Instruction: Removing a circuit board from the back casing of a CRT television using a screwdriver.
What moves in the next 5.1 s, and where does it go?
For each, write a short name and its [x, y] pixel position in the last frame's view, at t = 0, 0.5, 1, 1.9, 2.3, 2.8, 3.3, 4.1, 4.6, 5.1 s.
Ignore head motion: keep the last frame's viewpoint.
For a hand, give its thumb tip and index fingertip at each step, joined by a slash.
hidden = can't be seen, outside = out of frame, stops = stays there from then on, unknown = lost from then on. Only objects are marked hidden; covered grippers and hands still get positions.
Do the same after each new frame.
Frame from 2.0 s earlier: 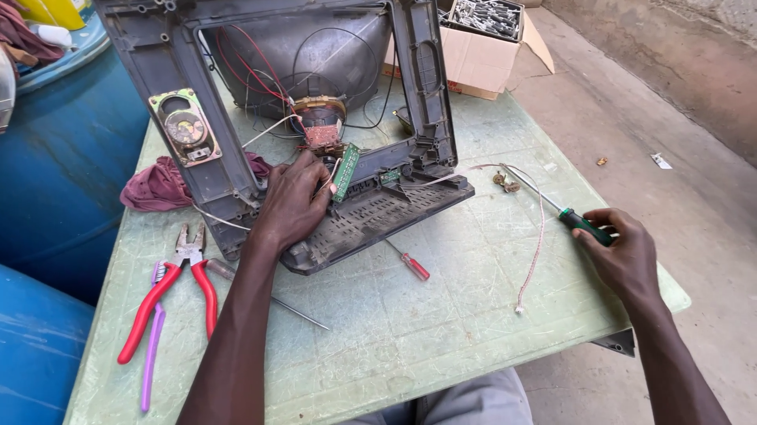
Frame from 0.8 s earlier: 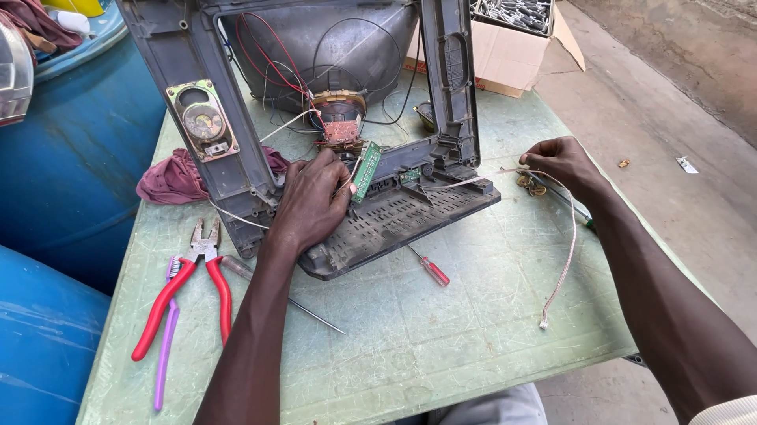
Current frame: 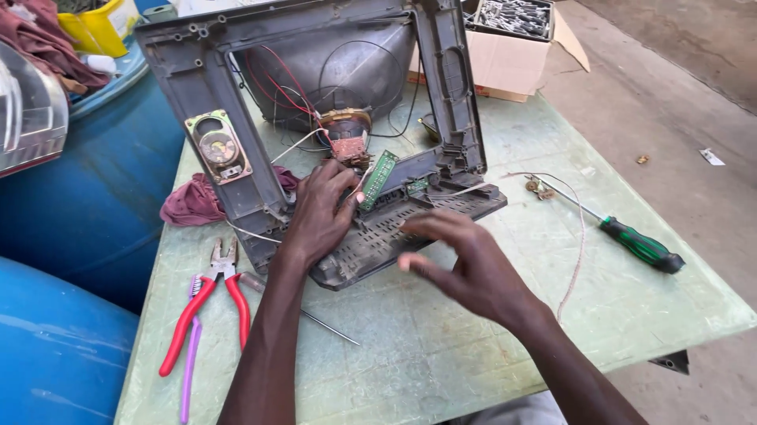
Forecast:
long green circuit board: [377, 179] [385, 183] [385, 182] [383, 183] [382, 179] [378, 180] [373, 173] [14, 169] [146, 145] hidden
left hand: [362, 198]/[358, 196] [368, 193]/[362, 197] [368, 193]/[362, 198] [368, 196]/[361, 199] [365, 198]/[359, 200] [358, 195]/[353, 201] [353, 191]/[350, 194] [49, 193]/[69, 199] [156, 163]/[162, 171] [231, 156]/[230, 167]
right hand: [406, 264]/[396, 236] [402, 175]/[403, 160] [400, 177]/[403, 165] [407, 174]/[408, 164] [403, 187]/[413, 189] [526, 168]/[529, 170] [438, 238]/[425, 211] [402, 270]/[396, 245] [400, 271]/[395, 249] [397, 268]/[390, 248]

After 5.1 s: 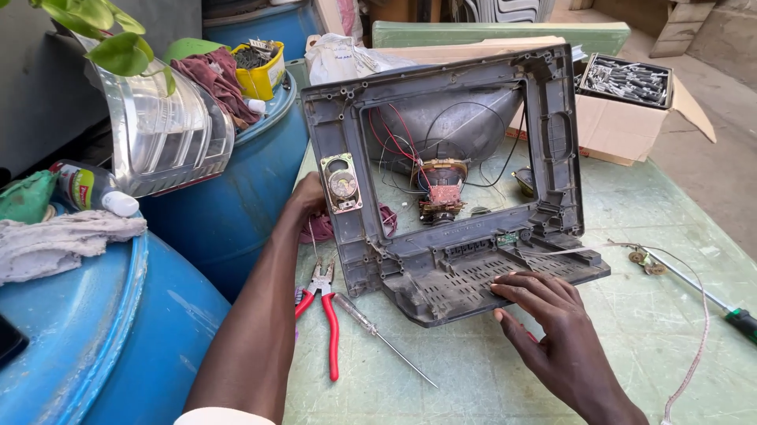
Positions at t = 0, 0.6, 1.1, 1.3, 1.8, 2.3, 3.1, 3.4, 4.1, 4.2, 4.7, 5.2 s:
green and black screwdriver: [737, 318] [737, 318] [737, 318] [737, 318] outside [756, 314] outside [725, 298] [608, 271] [607, 272] [597, 272] [597, 265]
left hand: [340, 185]/[337, 195] [293, 162]/[297, 164] [506, 228]/[513, 215] [508, 228]/[514, 199] [509, 243]/[503, 205] [580, 203]/[581, 186] [625, 210]/[659, 216] [540, 202]/[538, 204] [511, 241]/[513, 203] [514, 242]/[513, 203] [513, 241]/[514, 200] [508, 243]/[519, 197]
right hand: [494, 313]/[488, 293] [498, 315]/[491, 285] [674, 325]/[675, 305] outside outside outside outside outside [630, 292]/[629, 280] [628, 292]/[630, 281] [603, 293]/[611, 280] [625, 292]/[664, 265]

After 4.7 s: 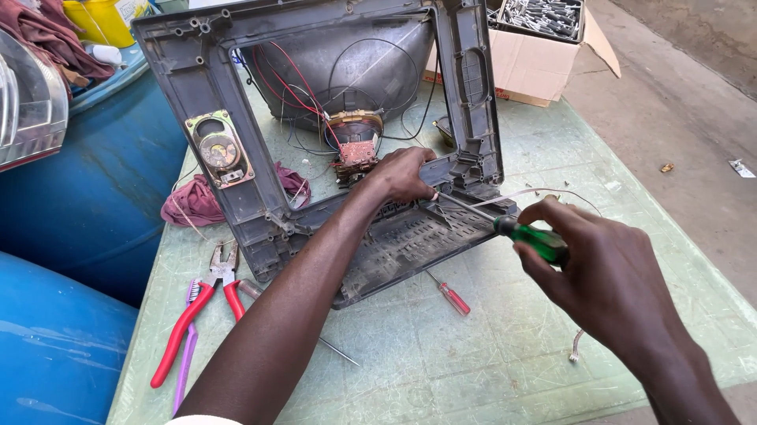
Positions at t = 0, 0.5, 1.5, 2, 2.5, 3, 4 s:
green and black screwdriver: [507, 228] [506, 220] [525, 235] [509, 220] [508, 233] [506, 232] [498, 215]
left hand: [433, 198]/[433, 153] [428, 201]/[437, 150] [528, 246]/[552, 231] [530, 268]/[516, 251] [513, 239]/[540, 227] [509, 222]/[543, 229] [426, 184]/[439, 189]
right hand: [514, 249]/[522, 234] [535, 246]/[571, 213] [552, 228]/[572, 211] [561, 254]/[570, 235] [551, 261]/[561, 252] [584, 281]/[537, 266] [556, 252]/[567, 224]

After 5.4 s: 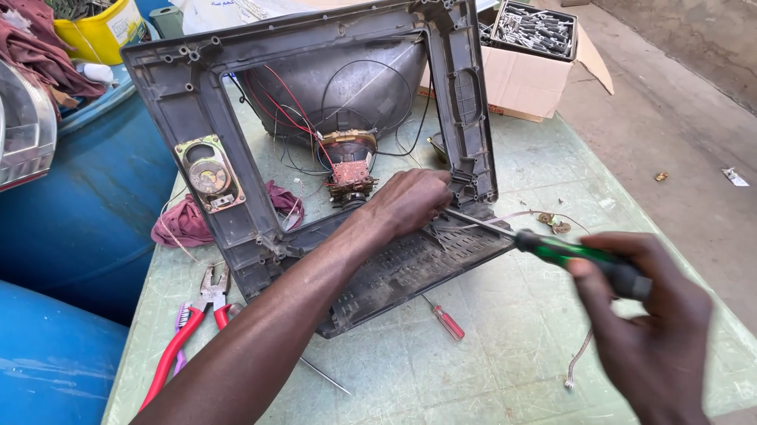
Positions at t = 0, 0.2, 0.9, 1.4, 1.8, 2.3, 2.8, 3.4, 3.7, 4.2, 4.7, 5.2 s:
green and black screwdriver: [529, 242] [668, 254] [688, 275] [495, 254] [492, 254] [490, 252] [481, 254] [480, 255] [478, 253] [484, 246] [473, 245] [475, 241]
left hand: [434, 200]/[435, 209] [463, 183]/[458, 198] [498, 181]/[511, 179] [404, 233]/[414, 218] [389, 217]/[404, 217] [391, 220]/[407, 216] [389, 217]/[408, 214] [395, 222]/[413, 211] [440, 227]/[462, 224] [468, 246]/[477, 242] [461, 242]/[454, 242] [454, 239]/[461, 234]
right hand: [590, 262]/[597, 249] outside/[743, 265] outside [538, 273]/[548, 264] [533, 269]/[540, 258] [530, 267]/[539, 258] [500, 279]/[509, 274] [513, 275]/[545, 247] [508, 287]/[510, 265] [520, 256]/[532, 252] [517, 240]/[530, 226] [498, 254]/[518, 195]

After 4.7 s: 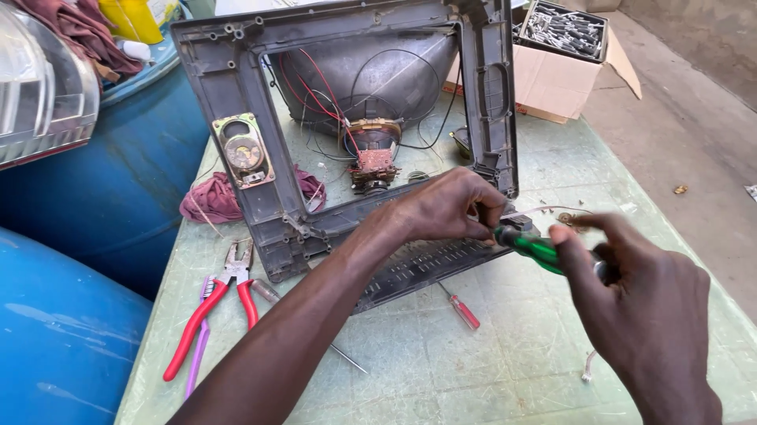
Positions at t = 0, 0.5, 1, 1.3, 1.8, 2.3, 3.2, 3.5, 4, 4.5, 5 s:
green and black screwdriver: [510, 237] [502, 235] [507, 237] [504, 258] [514, 247] [516, 245] [539, 253] [541, 253] [619, 247] [745, 364] outside
left hand: [494, 235]/[489, 234] [487, 232]/[496, 227] [435, 209]/[450, 207] [428, 212]/[449, 210] [422, 202]/[437, 212] [428, 203]/[442, 208] [442, 202]/[438, 212] [443, 203]/[451, 204] [441, 196]/[439, 206] [498, 184]/[491, 182] [663, 228]/[650, 232]
right hand: [558, 233]/[570, 222] [540, 245]/[561, 189] [551, 255]/[584, 225] [554, 297]/[559, 267] [557, 287]/[568, 264] [549, 278]/[568, 254] [558, 291]/[545, 277] [554, 291]/[545, 282] [666, 290]/[695, 280] outside [647, 241]/[656, 226]

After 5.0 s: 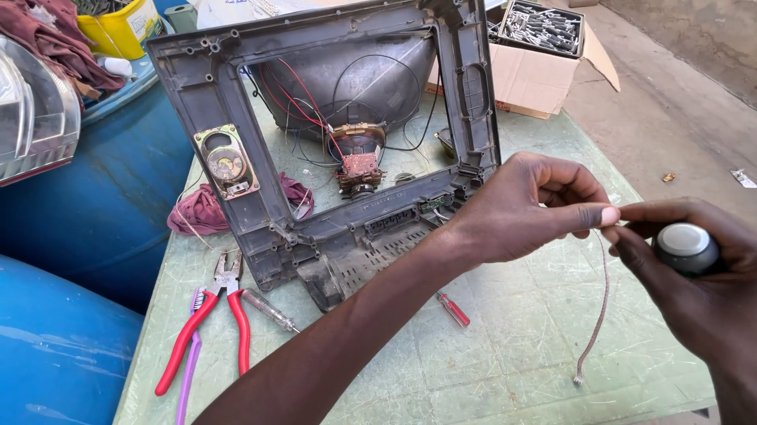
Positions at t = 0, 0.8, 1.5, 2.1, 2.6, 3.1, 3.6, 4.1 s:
green and black screwdriver: [684, 248] [560, 191] [556, 293] [548, 309] [548, 309] [548, 309] [548, 309] [556, 312]
small green circuit board with cable: [435, 203] [435, 203] [435, 203] [435, 203] [435, 211] [444, 200] [476, 216] [577, 192]
left hand: [619, 216]/[610, 221] [440, 192]/[450, 162] [345, 215]/[351, 185] [258, 224]/[258, 199] [248, 244]/[253, 219] [266, 270]/[274, 247] [532, 417]/[544, 358] [545, 286]/[549, 296]
right hand: [612, 229]/[620, 215] [549, 202]/[551, 204] [520, 263]/[524, 247] [518, 263]/[525, 205] [533, 205]/[521, 203] [591, 214]/[580, 210] [600, 276]/[587, 269] [723, 289]/[705, 283]

